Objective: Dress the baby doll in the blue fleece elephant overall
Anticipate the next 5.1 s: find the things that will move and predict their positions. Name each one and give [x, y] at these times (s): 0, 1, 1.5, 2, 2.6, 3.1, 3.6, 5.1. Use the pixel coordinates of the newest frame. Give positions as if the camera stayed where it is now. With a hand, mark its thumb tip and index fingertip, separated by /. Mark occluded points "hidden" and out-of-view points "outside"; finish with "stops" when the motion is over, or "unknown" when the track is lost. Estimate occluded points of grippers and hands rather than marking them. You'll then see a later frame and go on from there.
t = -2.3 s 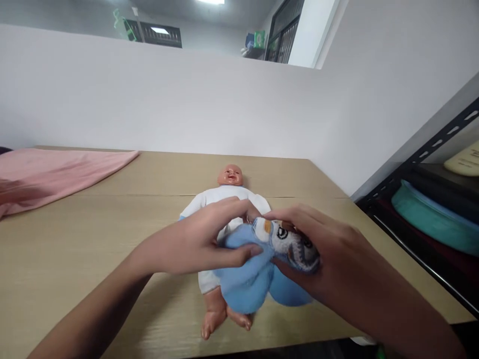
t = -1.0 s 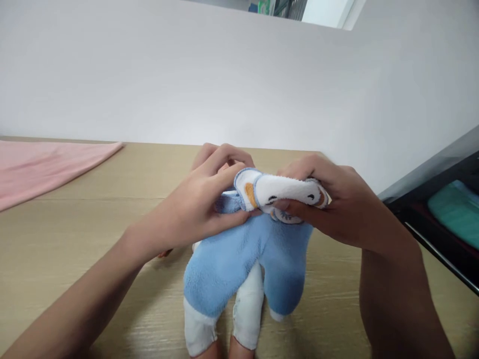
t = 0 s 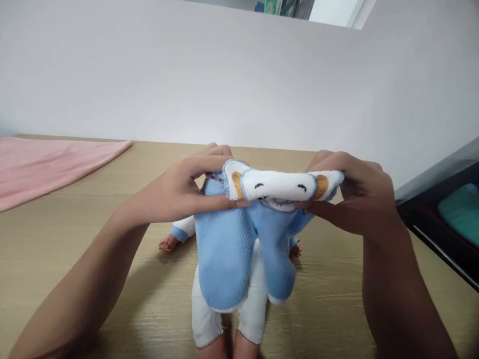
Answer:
blue fleece elephant overall: [253, 224] [255, 249] [263, 245] [262, 229] [272, 225] [272, 227] [286, 208] outside
left hand: [247, 206]/[244, 195] [241, 228]/[256, 225] [244, 216]/[263, 199] [248, 226]/[250, 224] [271, 179]/[240, 244] [253, 259]/[264, 228] [255, 222]/[258, 204] [201, 330]/[208, 300]
right hand: [290, 205]/[307, 190] [264, 260]/[260, 240] [268, 252]/[237, 209] [263, 223]/[241, 198] [287, 211]/[256, 189] [289, 185]/[266, 185] [320, 221]/[281, 214] [226, 330]/[233, 330]

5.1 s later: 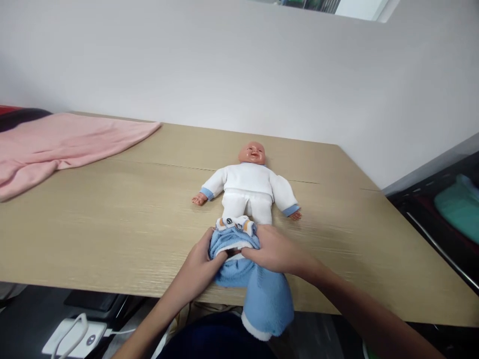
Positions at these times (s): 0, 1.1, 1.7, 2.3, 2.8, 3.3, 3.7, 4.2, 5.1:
blue fleece elephant overall: [249, 267] [251, 282] [250, 275] [250, 257] [253, 241] [253, 245] [258, 251] [268, 247] [268, 238]
left hand: [226, 248]/[229, 235] [229, 268]/[231, 245] [227, 261]/[232, 246] [224, 243]/[225, 231] [228, 231]/[223, 223] [225, 210]/[222, 217] [264, 226]/[262, 208] [275, 231]/[276, 227] [257, 234]/[261, 232]
right hand: [243, 247]/[248, 248] [250, 266]/[244, 252] [253, 257]/[244, 234] [245, 245]/[239, 230] [243, 232]/[238, 226] unknown

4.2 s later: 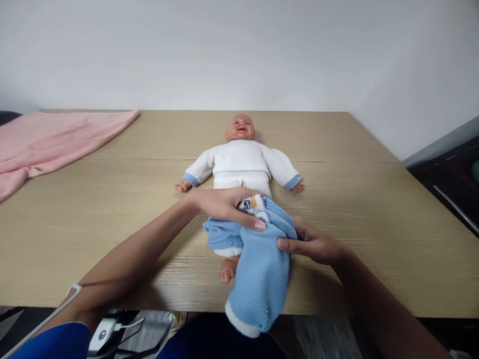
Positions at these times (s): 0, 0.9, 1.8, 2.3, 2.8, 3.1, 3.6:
blue fleece elephant overall: [257, 251] [259, 238] [260, 230] [258, 228] [259, 224] [260, 225] [269, 250]
left hand: [264, 233]/[268, 225] [243, 237]/[252, 230] [249, 235]/[263, 226] [262, 220]/[268, 226] [245, 235]/[255, 228] [246, 238]/[257, 228] [269, 261]/[267, 231]

